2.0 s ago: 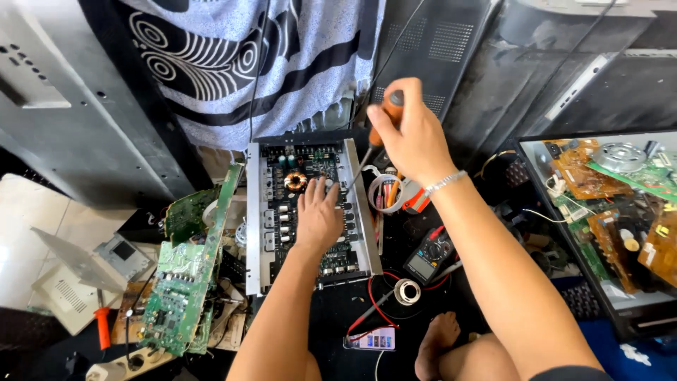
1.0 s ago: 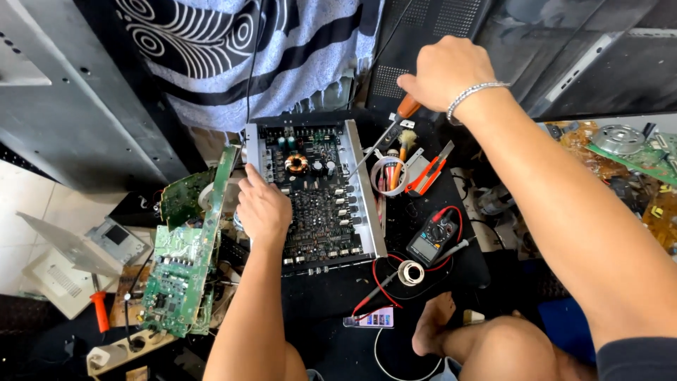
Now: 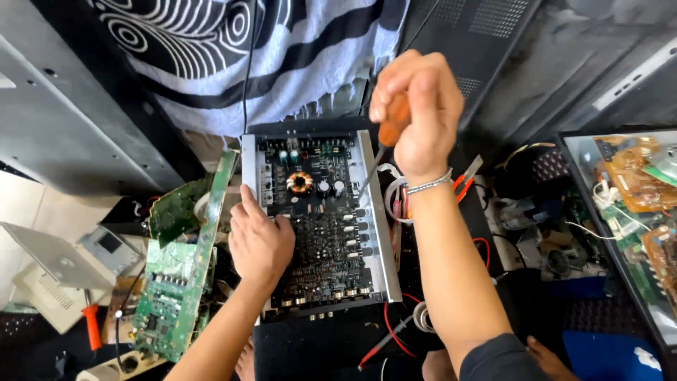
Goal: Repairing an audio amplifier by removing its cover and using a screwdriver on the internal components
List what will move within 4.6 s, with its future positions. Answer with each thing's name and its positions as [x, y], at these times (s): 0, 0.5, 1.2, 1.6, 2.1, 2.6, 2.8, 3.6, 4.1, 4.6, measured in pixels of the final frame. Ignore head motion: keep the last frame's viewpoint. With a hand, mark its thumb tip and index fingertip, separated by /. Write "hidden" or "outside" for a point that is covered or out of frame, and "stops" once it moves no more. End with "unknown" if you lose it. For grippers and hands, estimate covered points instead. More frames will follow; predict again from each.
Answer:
orange-handled screwdriver: [385, 144] [383, 140] [401, 165] [375, 148] [355, 133] [395, 142] [413, 144] outside outside [610, 172]
left hand: [278, 217]/[241, 187] [278, 216]/[242, 186] [322, 201]/[299, 166] [370, 175]/[357, 179] [364, 185]/[360, 173] [361, 204]/[354, 201] [356, 208]/[353, 203] [410, 120]/[405, 115] [407, 137]/[394, 137] [354, 231]/[345, 208]
right hand: [425, 75]/[393, 90] [430, 64]/[413, 86] [459, 77]/[420, 84] [420, 93]/[349, 104] [355, 151]/[354, 148] [378, 159]/[374, 156] [394, 160]/[386, 156] outside outside [594, 170]/outside

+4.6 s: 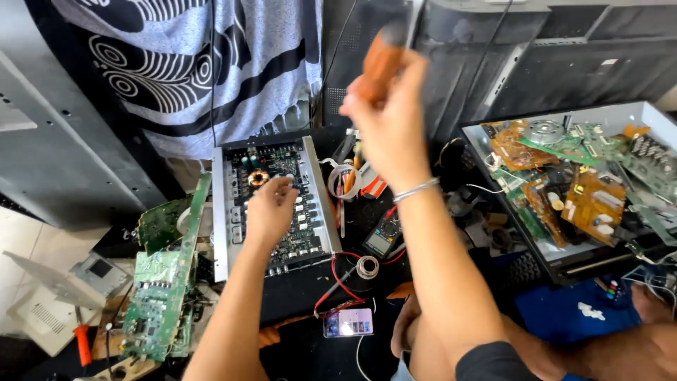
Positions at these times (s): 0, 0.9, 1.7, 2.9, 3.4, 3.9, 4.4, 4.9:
orange-handled screwdriver: [368, 93] [323, 97] [308, 113] [298, 117] [284, 119] [269, 114] [283, 114] [292, 109]
left hand: [295, 193]/[290, 182] [297, 193]/[287, 169] [304, 199]/[299, 174] [282, 187]/[262, 167] [227, 203]/[217, 207] [224, 211]/[219, 213] [224, 214]/[216, 212] [228, 204]/[209, 199]
right hand: [359, 92]/[385, 58] [311, 94]/[320, 60] [301, 106]/[306, 82] [273, 82]/[305, 85] [268, 53]/[276, 77] [259, 65]/[266, 84] [294, 47]/[275, 65] [301, 57]/[294, 65]

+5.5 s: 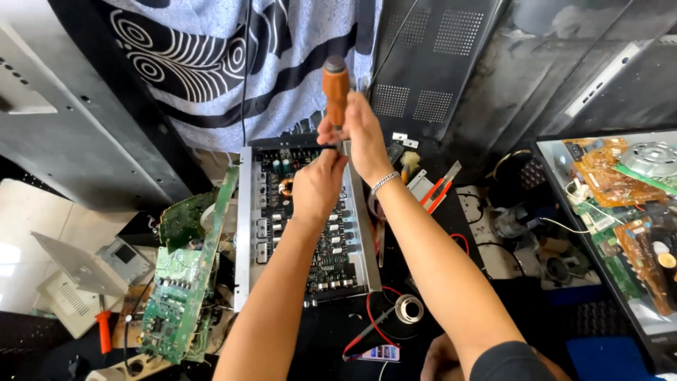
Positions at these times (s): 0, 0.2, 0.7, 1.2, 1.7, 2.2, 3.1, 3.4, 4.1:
orange-handled screwdriver: [337, 126] [341, 124] [354, 130] [355, 129] [510, 53] [664, 33] [375, 181] [359, 199] hidden
left hand: [347, 158]/[333, 165] [356, 168]/[334, 168] [344, 199]/[335, 188] [348, 197]/[345, 190] [336, 178]/[341, 178] [382, 138]/[388, 135] [347, 207]/[341, 213] [344, 204]/[335, 213] [306, 190]/[307, 190]
right hand: [339, 105]/[331, 113] [328, 143]/[332, 138] [341, 149]/[332, 134] [346, 150]/[334, 141] [457, 71]/[459, 60] [588, 32]/[598, 23] [391, 122]/[417, 72] [360, 167]/[365, 141] outside

